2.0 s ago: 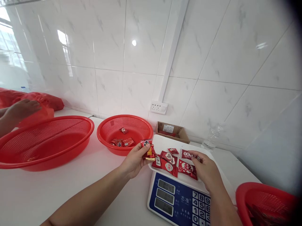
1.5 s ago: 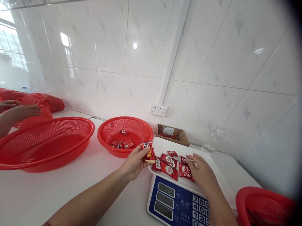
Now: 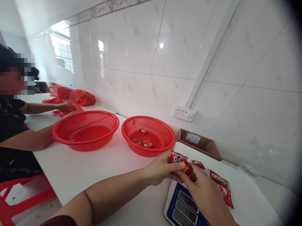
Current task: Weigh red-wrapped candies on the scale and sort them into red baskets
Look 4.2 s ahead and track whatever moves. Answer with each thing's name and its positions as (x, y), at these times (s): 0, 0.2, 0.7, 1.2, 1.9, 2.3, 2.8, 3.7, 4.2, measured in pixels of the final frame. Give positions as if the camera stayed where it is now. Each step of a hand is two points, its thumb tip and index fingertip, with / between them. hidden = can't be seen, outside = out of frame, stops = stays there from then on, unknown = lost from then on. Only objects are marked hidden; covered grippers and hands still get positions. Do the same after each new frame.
large red plastic basket: (86, 130) (86, 130) (86, 130) (85, 155) (99, 190) (97, 178) (130, 154) (137, 155) (137, 155)
smaller red plastic basket: (148, 136) (148, 136) (148, 136) (148, 136) (150, 135) (123, 123) (107, 119) stops
red candy packets with black and yellow print: (181, 163) (181, 166) (101, 123) (114, 132) (131, 144) stops
bunch of red candy packets with white labels: (189, 175) (189, 175) (189, 175) (189, 175) (189, 175) (189, 175) (189, 175) (195, 177) (203, 180)
red candy packets with white patterns and checkered edges: (221, 187) (221, 187) (221, 187) (221, 187) (221, 187) (221, 187) (221, 187) (223, 180) (226, 178)
left hand: (188, 165)/(189, 163) (188, 167)/(187, 163) (107, 127)/(104, 123) (123, 149)/(126, 139) (127, 151)/(132, 141) (120, 140)/(120, 133) (118, 128)/(120, 121) (193, 184)/(193, 161) (212, 194)/(207, 165)
right hand: (180, 167)/(180, 165) (178, 169)/(178, 162) (193, 174)/(192, 160) (197, 175)/(193, 161) (219, 173)/(212, 164) (250, 178)/(235, 167) (219, 176)/(218, 167) (213, 177)/(214, 169) (217, 177)/(221, 166)

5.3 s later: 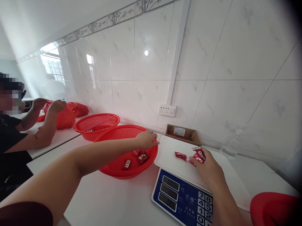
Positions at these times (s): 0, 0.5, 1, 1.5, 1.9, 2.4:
red candy packets with white patterns and checkered edges: (199, 156) (199, 156) (191, 154) (175, 151) (174, 149) (173, 147)
left hand: (160, 143)/(157, 140) (184, 161)/(180, 156) (158, 146)/(156, 140) (173, 145)/(173, 151) (167, 142)/(172, 146) (168, 140)/(171, 143)
right hand: (193, 154)/(199, 148) (193, 155)/(198, 148) (185, 153)/(190, 145) (184, 144)/(180, 137) (178, 147)/(181, 140) (178, 144)/(183, 137)

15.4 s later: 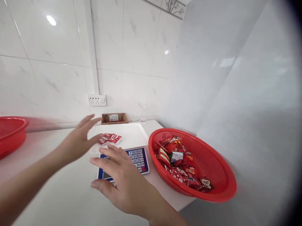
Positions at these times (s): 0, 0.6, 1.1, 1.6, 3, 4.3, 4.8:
dark red candy packets with white flower label: hidden hidden hidden hidden (97, 142) (87, 129) (86, 128)
bright red candy packets with white cartoon print: hidden hidden hidden hidden (113, 133) (121, 125) (120, 126)
left hand: (107, 135)/(106, 123) (105, 144)/(109, 131) (95, 136)/(100, 131) (103, 145)/(109, 140) (94, 133)/(102, 131) (81, 125)/(87, 124) (80, 123)/(87, 125)
right hand: (92, 188)/(91, 160) (171, 175)/(166, 179) (178, 162)/(174, 155) unknown

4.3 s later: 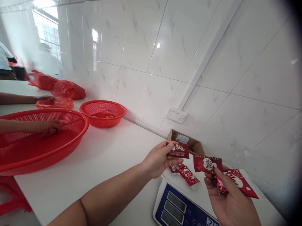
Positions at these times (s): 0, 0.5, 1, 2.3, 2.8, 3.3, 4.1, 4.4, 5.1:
dark red candy packets with white flower label: (178, 150) (179, 151) (181, 153) (184, 154) (183, 154) (189, 167) (188, 175) stops
bright red candy packets with white cartoon print: (236, 183) (235, 182) (238, 183) (218, 175) (217, 172) (220, 166) (201, 169) (198, 166) (201, 167)
left hand: (173, 142)/(178, 144) (177, 142)/(180, 146) (179, 145)/(181, 148) (181, 146)/(183, 152) (180, 146)/(183, 152) (188, 155)/(187, 161) (195, 162)/(194, 167) (191, 159)/(192, 165) (192, 160)/(193, 166)
right hand: (212, 166)/(220, 165) (211, 167)/(219, 166) (213, 167)/(220, 167) (227, 164)/(211, 160) (217, 164)/(212, 161) (217, 166)/(219, 164) (204, 166)/(201, 163) (208, 165)/(204, 177) (210, 165)/(208, 180)

